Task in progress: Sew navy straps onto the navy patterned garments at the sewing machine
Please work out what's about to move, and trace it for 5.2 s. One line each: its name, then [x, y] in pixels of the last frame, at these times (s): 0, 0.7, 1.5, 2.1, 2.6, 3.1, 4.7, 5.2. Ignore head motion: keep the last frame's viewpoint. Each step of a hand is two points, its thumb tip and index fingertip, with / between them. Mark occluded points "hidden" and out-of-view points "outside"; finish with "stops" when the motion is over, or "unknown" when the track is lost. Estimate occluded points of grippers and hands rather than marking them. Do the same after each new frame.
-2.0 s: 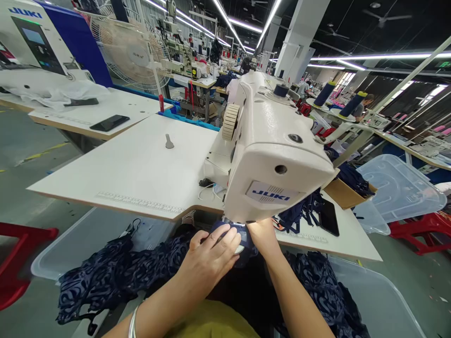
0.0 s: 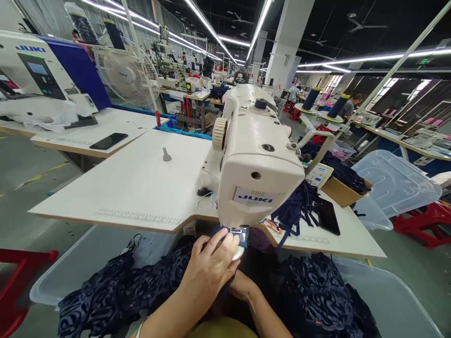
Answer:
navy patterned garment: [231, 263] [246, 285] [240, 281] [229, 298] [237, 272] [239, 263] [242, 258] [238, 259]
left hand: [237, 255]/[241, 240] [220, 283]/[228, 265] [228, 292]/[237, 282] [228, 272]/[220, 278] [225, 260]/[244, 249] [226, 251]/[237, 240] [235, 253]/[239, 236] [222, 253]/[236, 239]
right hand: [215, 283]/[210, 270] [258, 257]/[249, 267] [246, 255]/[240, 266] [233, 270]/[230, 271] [243, 232]/[245, 235] unknown

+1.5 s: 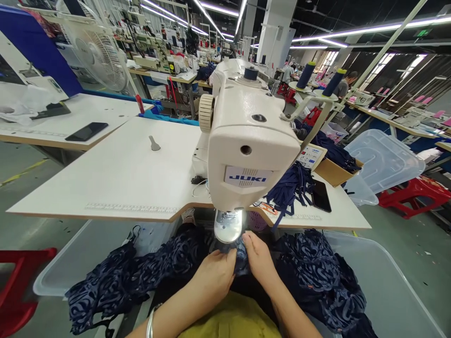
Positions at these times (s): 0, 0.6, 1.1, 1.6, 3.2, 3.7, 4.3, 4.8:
navy patterned garment: [238, 260] [227, 276] [234, 252] [235, 244] stops
left hand: [227, 270]/[235, 261] [225, 254]/[218, 259] [221, 243]/[240, 231] [223, 234]/[233, 223] [231, 236]/[234, 220] [218, 236]/[231, 223] [227, 238]/[235, 223] [227, 238]/[235, 223]
right hand: [243, 236]/[237, 247] [230, 251]/[227, 252] [238, 216]/[241, 218] unknown

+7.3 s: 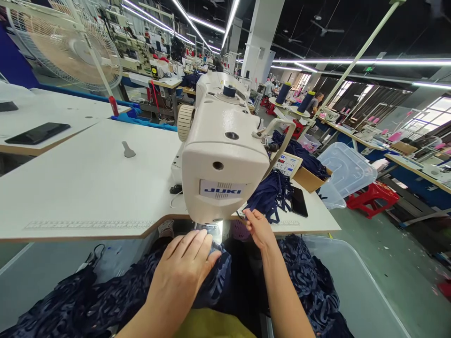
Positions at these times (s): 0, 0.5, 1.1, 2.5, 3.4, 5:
navy patterned garment: [214, 279] [202, 274] [203, 268] [210, 266] [212, 267] [214, 266]
navy strap: [247, 212] [240, 227] [235, 221] [219, 224] hidden hidden
left hand: [218, 251]/[213, 237] [199, 261]/[213, 249] [199, 258]/[215, 253] [213, 251]/[219, 241] [213, 246]/[217, 234] [214, 249]/[219, 233]
right hand: [247, 210]/[246, 213] [224, 240]/[223, 238] [221, 231]/[219, 232] [221, 221]/[222, 220] [215, 213]/[207, 200] [216, 212]/[207, 200]

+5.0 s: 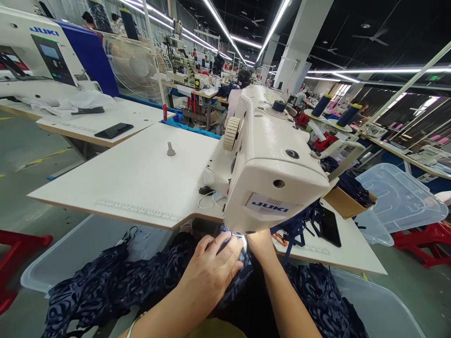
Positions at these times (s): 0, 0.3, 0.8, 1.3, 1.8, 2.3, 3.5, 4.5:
navy patterned garment: [238, 277] [238, 277] [233, 286] [240, 288] [228, 298] [237, 273] [243, 263] [227, 248]
navy strap: hidden hidden [245, 255] hidden hidden hidden [269, 247] [243, 237]
left hand: [240, 259]/[245, 243] [240, 258]/[245, 243] [237, 261]/[244, 245] [239, 266]/[250, 251] [230, 270]/[224, 285] [230, 266]/[243, 252] [242, 263]/[242, 244] [220, 263]/[238, 251]
right hand: [243, 220]/[236, 205] [244, 223]/[237, 211] [245, 261]/[246, 271] [249, 262]/[245, 271] [234, 256]/[232, 255] [248, 244]/[245, 241] [275, 248]/[278, 254] [247, 243]/[247, 234]

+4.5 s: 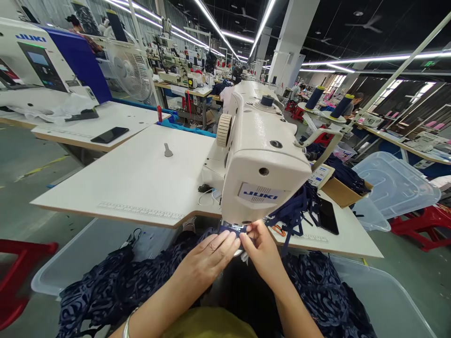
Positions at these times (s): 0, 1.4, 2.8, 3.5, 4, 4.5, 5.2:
navy patterned garment: [227, 240] [221, 236] [223, 238] [279, 297] [291, 271] [230, 283] [234, 287]
navy strap: [241, 229] [237, 230] [238, 231] [364, 244] [354, 234] hidden hidden
left hand: [220, 254]/[237, 243] [224, 252]/[238, 238] [229, 256]/[241, 242] [210, 272]/[197, 289] [120, 246]/[122, 249] [224, 254]/[224, 261] [226, 268]/[231, 262]
right hand: [245, 234]/[245, 226] [246, 226]/[243, 237] [249, 227]/[246, 228] [346, 254]/[344, 253] [342, 238]/[346, 238] [244, 266]/[238, 264] [244, 263]/[233, 246]

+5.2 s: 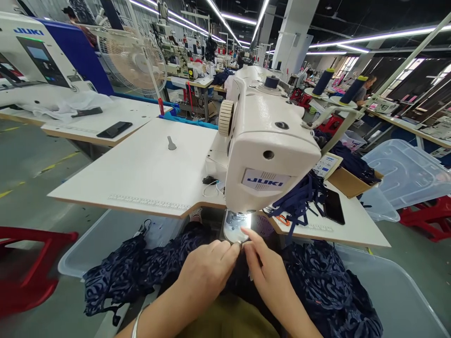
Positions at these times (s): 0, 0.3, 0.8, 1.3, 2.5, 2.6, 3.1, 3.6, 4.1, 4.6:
navy patterned garment: [240, 272] [241, 273] [245, 272] [240, 286] [242, 279] [242, 279] [242, 281] [241, 266] [231, 239] [229, 230]
navy strap: hidden hidden hidden hidden [266, 250] [266, 253] [262, 252] [261, 233] [252, 219] [247, 221]
left hand: [231, 254]/[236, 249] [233, 256]/[238, 257] [239, 260]/[243, 250] [238, 265]/[235, 278] [242, 266]/[239, 273] [243, 266]/[242, 269] [242, 265]/[244, 269] [238, 245]/[237, 245] [233, 252]/[245, 242] [240, 242]/[245, 227]
right hand: [249, 250]/[238, 234] [249, 250]/[238, 243] [257, 242]/[251, 240] [244, 277]/[241, 278] [249, 260]/[247, 262] [251, 260]/[248, 264] [248, 262]/[247, 263] [247, 239]/[244, 240] [247, 223]/[250, 223] [251, 213]/[250, 213]

